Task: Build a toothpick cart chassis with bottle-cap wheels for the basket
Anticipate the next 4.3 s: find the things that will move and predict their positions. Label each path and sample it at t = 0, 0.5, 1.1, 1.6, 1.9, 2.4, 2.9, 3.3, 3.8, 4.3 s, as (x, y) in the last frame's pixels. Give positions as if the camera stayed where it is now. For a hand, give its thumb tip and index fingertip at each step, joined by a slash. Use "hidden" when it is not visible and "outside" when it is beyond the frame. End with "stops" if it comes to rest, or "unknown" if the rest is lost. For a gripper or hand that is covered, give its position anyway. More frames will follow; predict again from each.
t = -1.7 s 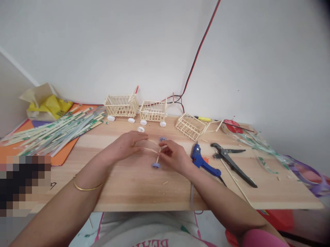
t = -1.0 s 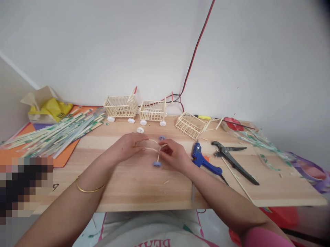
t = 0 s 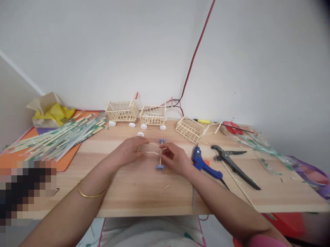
stick axle frame with one white and one blue wheel: (142, 150) (138, 148) (136, 148) (136, 148) (137, 149) stops
left hand: (146, 152)/(150, 142) (139, 151)/(146, 135) (138, 137)/(139, 135) (140, 143)/(141, 142) (142, 146)/(142, 147) (142, 144)/(144, 145) (143, 142)/(141, 141) (149, 155)/(148, 153) (149, 153)/(147, 155) (149, 154)/(147, 156)
right hand: (163, 156)/(160, 149) (163, 156)/(161, 148) (163, 156)/(161, 148) (163, 156)/(161, 148) (163, 156)/(160, 149) (163, 156)/(160, 149) (164, 152)/(163, 147) (159, 156)/(158, 151) (160, 156)/(159, 156) (160, 156)/(159, 158)

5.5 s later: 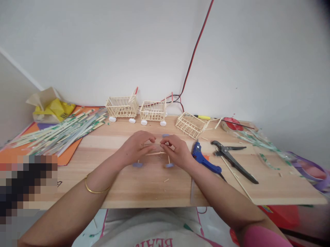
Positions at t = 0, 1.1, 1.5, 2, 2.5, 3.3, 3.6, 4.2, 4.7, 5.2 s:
stick axle frame with one white and one blue wheel: (142, 151) (141, 146) (140, 145) hidden hidden (140, 138) (135, 150) (137, 157) (132, 152) (132, 158)
stick axle frame with two blue wheels: (168, 151) (165, 147) (166, 148) (151, 144) (148, 133) (165, 136) (165, 138) (161, 140) (163, 142) (165, 148)
left hand: (155, 148)/(155, 144) (150, 140)/(153, 143) (149, 140)/(154, 142) (140, 135)/(143, 139) (137, 132)/(141, 134) (144, 138)/(148, 139) (146, 139)/(152, 138) (151, 151)/(155, 130) (148, 145)/(150, 130) (150, 156)/(155, 141)
right hand: (163, 145)/(161, 147) (164, 140)/(162, 140) (164, 143)/(166, 145) (144, 146)/(153, 146) (146, 138)/(149, 138) (158, 132)/(161, 134) (157, 136)/(160, 139) (154, 147)/(157, 141) (153, 145)/(160, 144) (157, 155)/(163, 148)

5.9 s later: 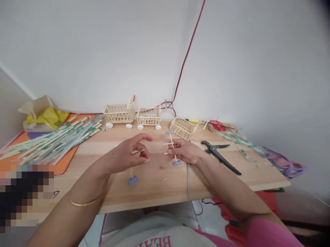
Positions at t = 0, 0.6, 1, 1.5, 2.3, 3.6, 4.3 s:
stick axle frame with one white and one blue wheel: (130, 161) (111, 157) (136, 157) (140, 160) (138, 159) (138, 157) hidden
stick axle frame with two blue wheels: (173, 148) (171, 141) (173, 141) (175, 145) stops
black cutting pliers: (217, 153) (217, 153) (217, 153) (221, 154) (238, 149) (232, 197) (204, 182)
left hand: (149, 160)/(152, 143) (116, 158)/(121, 147) (150, 153)/(150, 147) (154, 150)/(153, 142) (147, 151)/(146, 141) (129, 163)/(130, 157) unknown
right hand: (168, 154)/(169, 148) (167, 146)/(166, 142) (173, 146)/(171, 143) (217, 155)/(212, 148) (239, 163)/(239, 161) (246, 234)/(224, 210) (204, 190)/(197, 185)

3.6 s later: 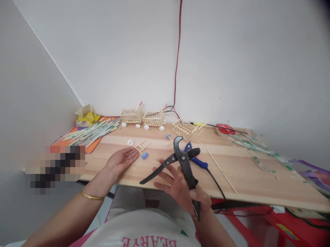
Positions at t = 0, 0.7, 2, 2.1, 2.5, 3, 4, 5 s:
stick axle frame with one white and one blue wheel: (139, 148) hidden (143, 148) (142, 149) (129, 145) (130, 146) (139, 148) (147, 153)
black cutting pliers: (180, 165) (177, 164) (163, 135) (163, 136) (164, 143) (157, 150) (168, 138) (163, 137)
right hand: (193, 198)/(182, 181) (179, 173)/(177, 170) (153, 143)/(160, 138) (152, 143)/(159, 139) (159, 157)/(160, 142) (161, 165)/(157, 146) (158, 150)/(164, 141) (152, 145)/(159, 138)

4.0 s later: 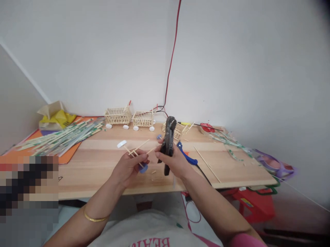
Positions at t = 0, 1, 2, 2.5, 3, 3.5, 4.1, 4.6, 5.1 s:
stick axle frame with one white and one blue wheel: (135, 154) (144, 158) (136, 160) (133, 159) (130, 158) (131, 159) (130, 159) (129, 162) (130, 162)
black cutting pliers: (168, 141) (163, 141) (164, 140) (164, 153) (160, 155) (158, 157) (160, 157) (159, 156) (157, 157)
left hand: (148, 155)/(145, 158) (139, 155)/(148, 149) (146, 156)/(144, 156) (143, 155)/(141, 157) (146, 155)/(145, 156) (146, 155)/(144, 158) (145, 156)/(143, 158) (143, 157)/(143, 157) (141, 157)/(142, 157)
right hand: (158, 155)/(161, 144) (151, 150)/(156, 142) (154, 155)/(156, 141) (170, 165)/(162, 153) (167, 168)/(161, 154) (166, 168)/(160, 159) (167, 169)/(162, 158) (165, 168)/(161, 161) (160, 167)/(163, 164)

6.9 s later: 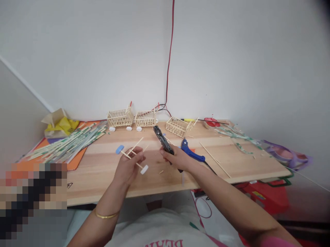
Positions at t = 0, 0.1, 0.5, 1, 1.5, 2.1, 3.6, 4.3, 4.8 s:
stick axle frame with one white and one blue wheel: (134, 156) (136, 158) (140, 164) (143, 160) (144, 160) (142, 162) (146, 154) (139, 150) (138, 152)
black cutting pliers: (166, 143) (166, 145) (164, 153) (164, 152) (163, 151) (175, 141) (168, 138) (171, 149) (166, 150)
left hand: (142, 153)/(140, 151) (141, 151)/(143, 152) (144, 149)/(148, 156) (149, 146)/(150, 153) (148, 146)/(151, 153) (148, 148)/(150, 154) (156, 152)/(154, 152) (152, 148)/(149, 151) (152, 151)/(149, 153)
right hand: (161, 151)/(162, 153) (163, 154)/(163, 153) (163, 166)/(159, 158) (161, 164)/(159, 158) (161, 162)/(159, 157) (164, 152)/(165, 146) (159, 148)/(160, 142) (171, 161)/(169, 146) (168, 161)/(166, 151)

